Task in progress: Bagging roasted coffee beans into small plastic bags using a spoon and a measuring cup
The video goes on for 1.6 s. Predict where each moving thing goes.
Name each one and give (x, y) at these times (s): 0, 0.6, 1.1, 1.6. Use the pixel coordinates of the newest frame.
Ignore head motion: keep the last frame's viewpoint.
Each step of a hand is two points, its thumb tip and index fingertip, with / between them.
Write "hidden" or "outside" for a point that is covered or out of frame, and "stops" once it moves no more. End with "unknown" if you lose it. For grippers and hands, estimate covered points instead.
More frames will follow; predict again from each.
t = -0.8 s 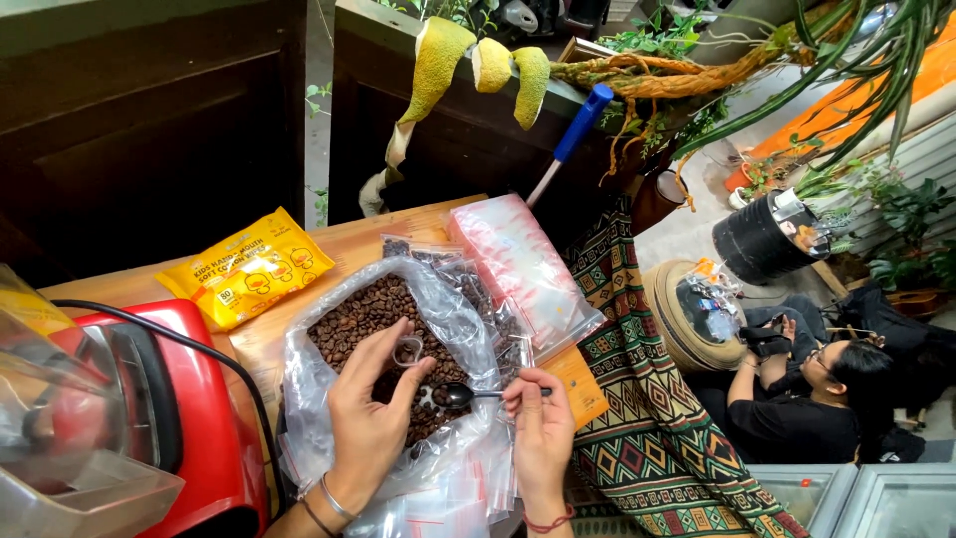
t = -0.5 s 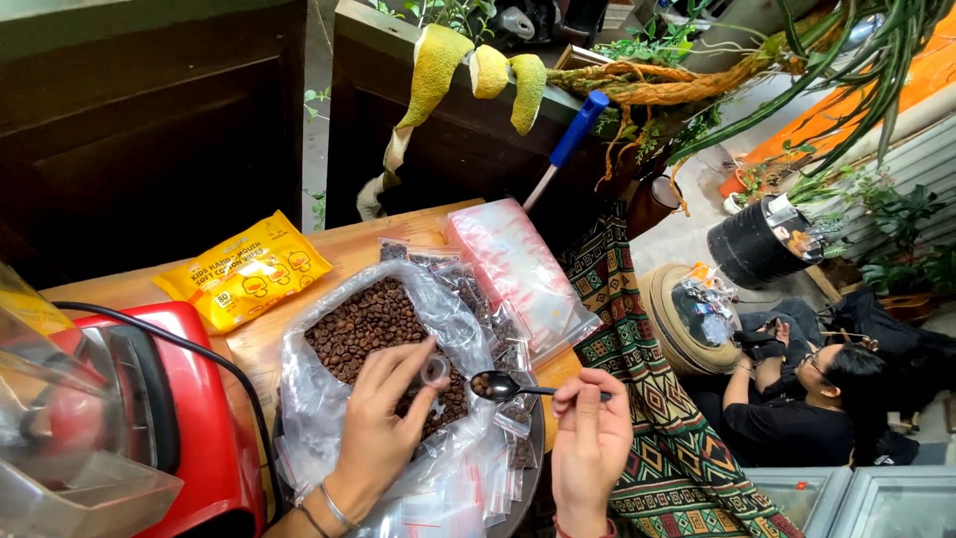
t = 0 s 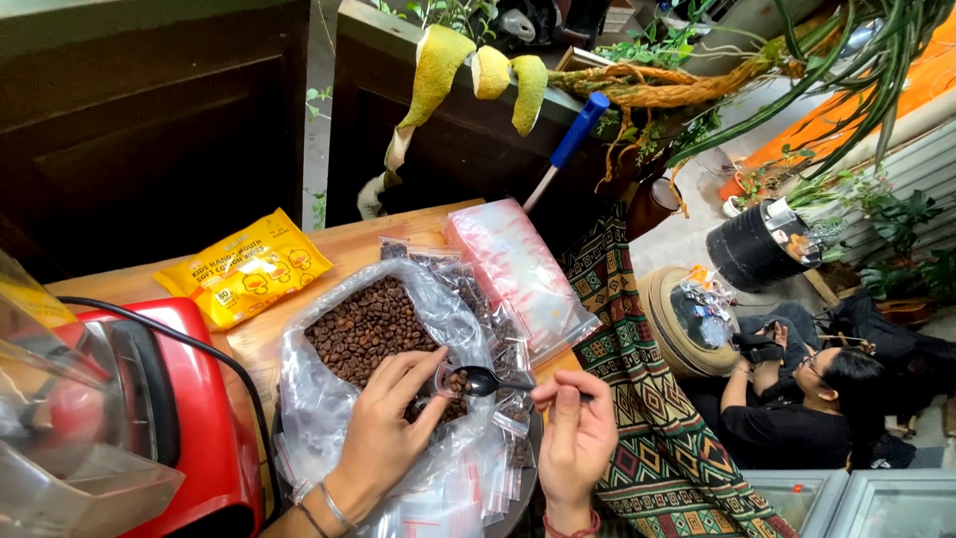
black spoon: (500, 384) (499, 378) (435, 397) hidden
small clear plastic bag: (451, 384) (448, 378) (426, 367) (454, 398)
left hand: (447, 390)/(444, 347) (450, 391)/(445, 348) (446, 378)/(429, 343) (460, 403)/(448, 382)
right hand: (567, 388)/(562, 375) (564, 385)/(559, 376) (480, 391)/(474, 378) (458, 405)/(464, 385)

